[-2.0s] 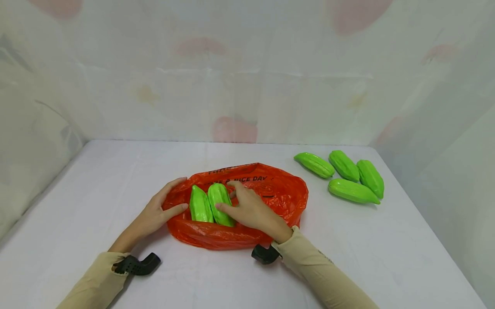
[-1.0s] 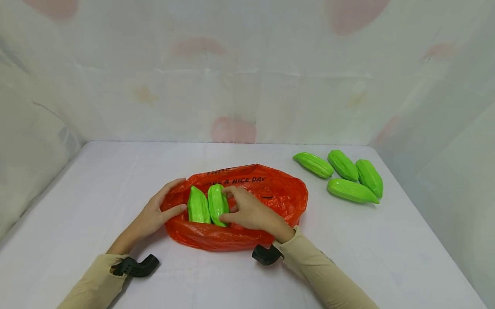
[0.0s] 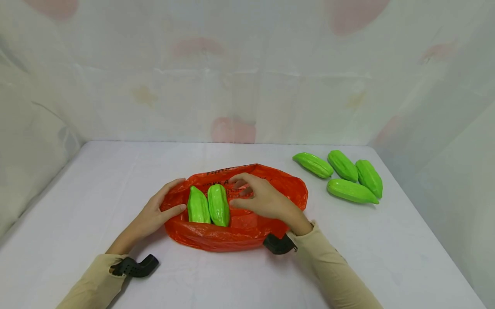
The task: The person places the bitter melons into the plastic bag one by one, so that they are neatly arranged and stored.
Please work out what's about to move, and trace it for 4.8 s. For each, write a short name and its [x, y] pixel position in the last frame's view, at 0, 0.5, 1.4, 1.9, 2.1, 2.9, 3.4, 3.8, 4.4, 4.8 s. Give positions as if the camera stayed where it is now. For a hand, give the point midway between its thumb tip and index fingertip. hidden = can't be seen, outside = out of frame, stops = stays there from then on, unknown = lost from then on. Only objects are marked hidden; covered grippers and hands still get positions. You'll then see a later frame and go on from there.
right hand: [224, 194] [235, 185] [262, 185] [278, 179] [284, 177] [303, 175] [318, 173] [325, 176] [331, 181] [333, 187]

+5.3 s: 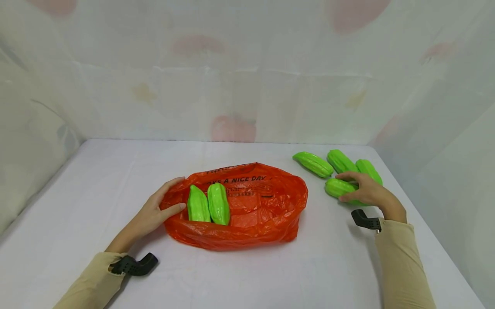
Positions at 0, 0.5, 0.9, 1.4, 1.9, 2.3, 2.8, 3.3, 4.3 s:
green bitter melon: [350, 192] [348, 193] [345, 192] [341, 190] [334, 185] [329, 182] [326, 178] [321, 177] [311, 178]
right hand: [332, 189] [331, 189] [329, 186] [325, 183] [320, 178] [316, 174] [314, 170] [309, 167] [297, 166]

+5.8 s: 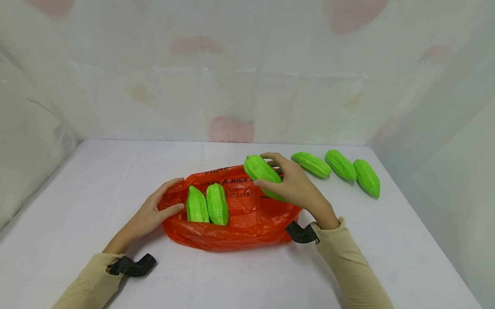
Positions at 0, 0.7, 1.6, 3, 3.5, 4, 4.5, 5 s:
green bitter melon: [265, 178] [251, 186] [240, 198] [237, 203] stops
right hand: [251, 169] [242, 179] [234, 187] [235, 194] [247, 180] [259, 170] [272, 164] [286, 157]

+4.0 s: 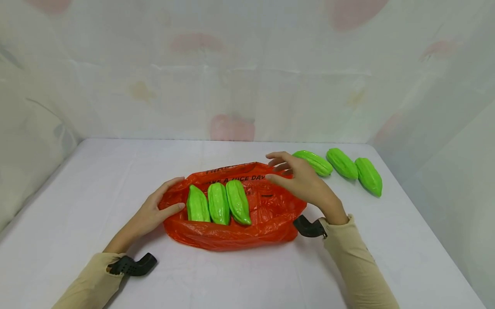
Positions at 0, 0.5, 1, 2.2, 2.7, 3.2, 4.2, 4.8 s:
right hand: [261, 169] [273, 163] [287, 156] [297, 159] [300, 159] [302, 159] [303, 162] [302, 166]

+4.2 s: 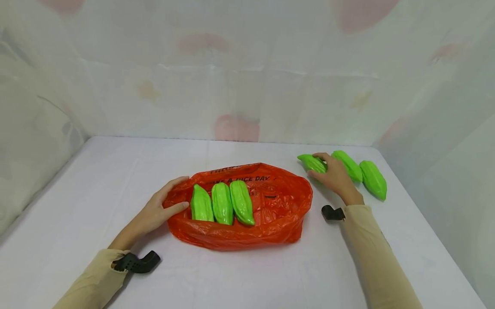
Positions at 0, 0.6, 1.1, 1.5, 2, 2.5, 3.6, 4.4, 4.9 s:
green bitter melon: [316, 168] [315, 171] [314, 169] [313, 167] [311, 166] [310, 164] [302, 163] [281, 173] [270, 182]
right hand: [307, 164] [306, 168] [306, 165] [305, 163] [303, 162] [301, 160] [292, 159] [271, 169] [261, 179]

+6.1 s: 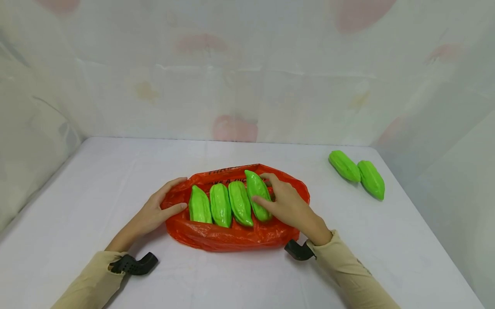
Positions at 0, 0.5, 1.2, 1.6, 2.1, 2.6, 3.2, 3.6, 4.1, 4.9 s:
right hand: [251, 189] [251, 189] [252, 194] [253, 191] [261, 182] [277, 170] [288, 165] [296, 162] [310, 159] [329, 160]

